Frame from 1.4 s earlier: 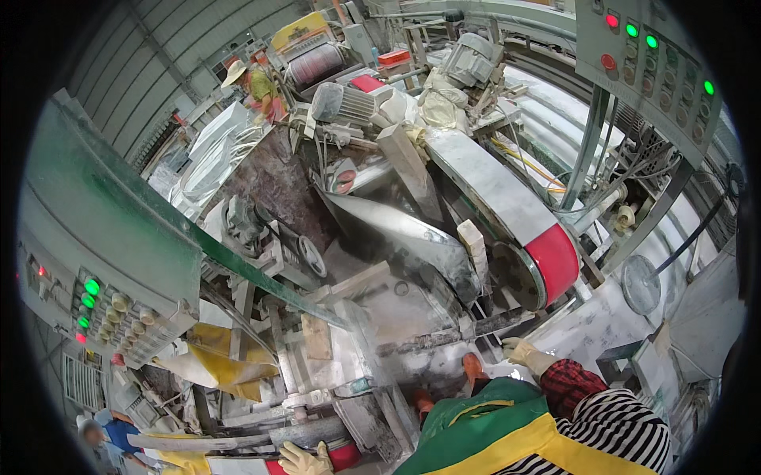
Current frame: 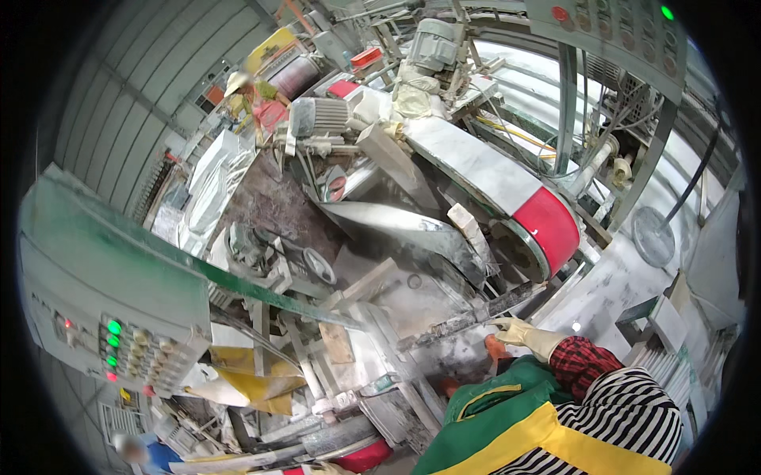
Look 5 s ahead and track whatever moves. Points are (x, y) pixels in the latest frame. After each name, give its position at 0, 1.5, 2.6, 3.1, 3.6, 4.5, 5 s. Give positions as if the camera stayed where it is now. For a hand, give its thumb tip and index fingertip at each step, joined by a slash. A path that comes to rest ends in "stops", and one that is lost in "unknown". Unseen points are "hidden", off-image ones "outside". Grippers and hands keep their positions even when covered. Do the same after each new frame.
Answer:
small white stone tile: hidden (544, 200) (531, 207) (522, 193) stops
left hand: (340, 454)/(309, 455) (331, 454)/(312, 452) (334, 449)/(308, 447) (315, 445)/(305, 444) (316, 442)/(309, 441) (319, 444)/(310, 442) (309, 445)/(290, 452)
right hand: (500, 335)/(494, 322) (537, 216)/(553, 206) (545, 223)/(548, 210) (558, 310)/(556, 302) (520, 311)/(519, 300) (509, 328)/(509, 315) (542, 317)/(542, 308)

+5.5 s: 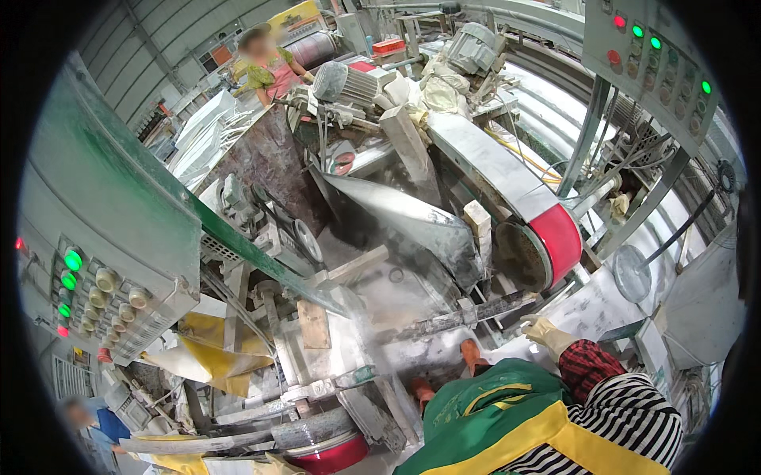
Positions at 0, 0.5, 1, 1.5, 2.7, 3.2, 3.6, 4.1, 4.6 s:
small white stone tile: (244, 467) (312, 412) (438, 283) (548, 221) (545, 215) (540, 205) stops
left hand: (266, 451)/(255, 462) (290, 451)/(279, 450) (446, 320)/(426, 287) (278, 426)/(264, 420) (266, 452)/(251, 453) (274, 452)/(257, 457) (277, 451)/(262, 456) (264, 447)/(243, 456) (259, 456)/(251, 463)
right hand: (525, 330)/(522, 319) (492, 334)/(490, 326) (425, 318)/(424, 289) (538, 232)/(557, 222) (553, 214)/(550, 209) (531, 318)/(529, 312) (512, 330)/(510, 325) (522, 323)/(519, 318) (498, 323)/(496, 316)

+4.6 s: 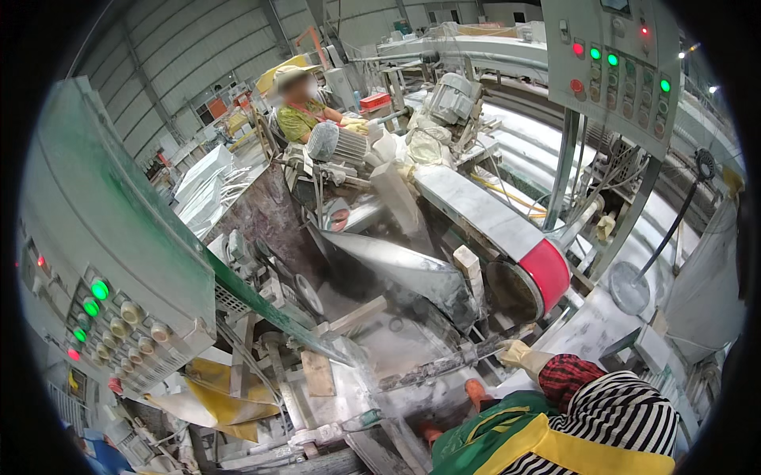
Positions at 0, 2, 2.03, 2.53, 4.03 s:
right hand: (497, 357)/(495, 351) (530, 261)/(541, 251) (527, 263)/(537, 253) (511, 275)/(510, 265) (518, 369)/(514, 366)

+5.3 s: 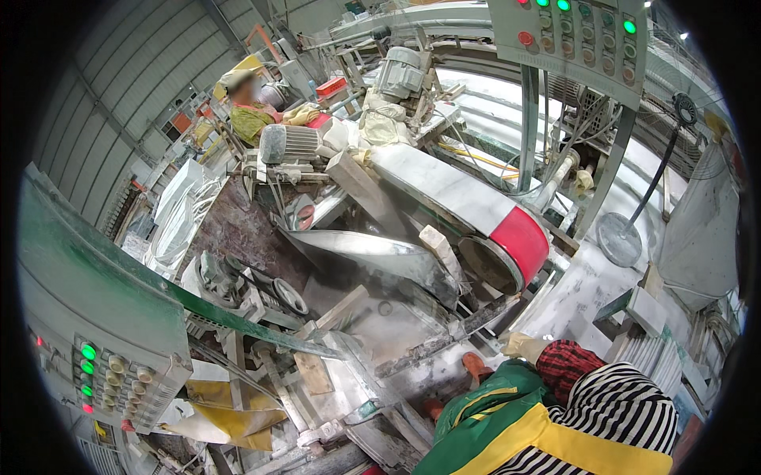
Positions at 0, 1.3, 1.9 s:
right hand: (501, 351)/(495, 339) (494, 355)/(491, 345) (467, 359)/(459, 349)

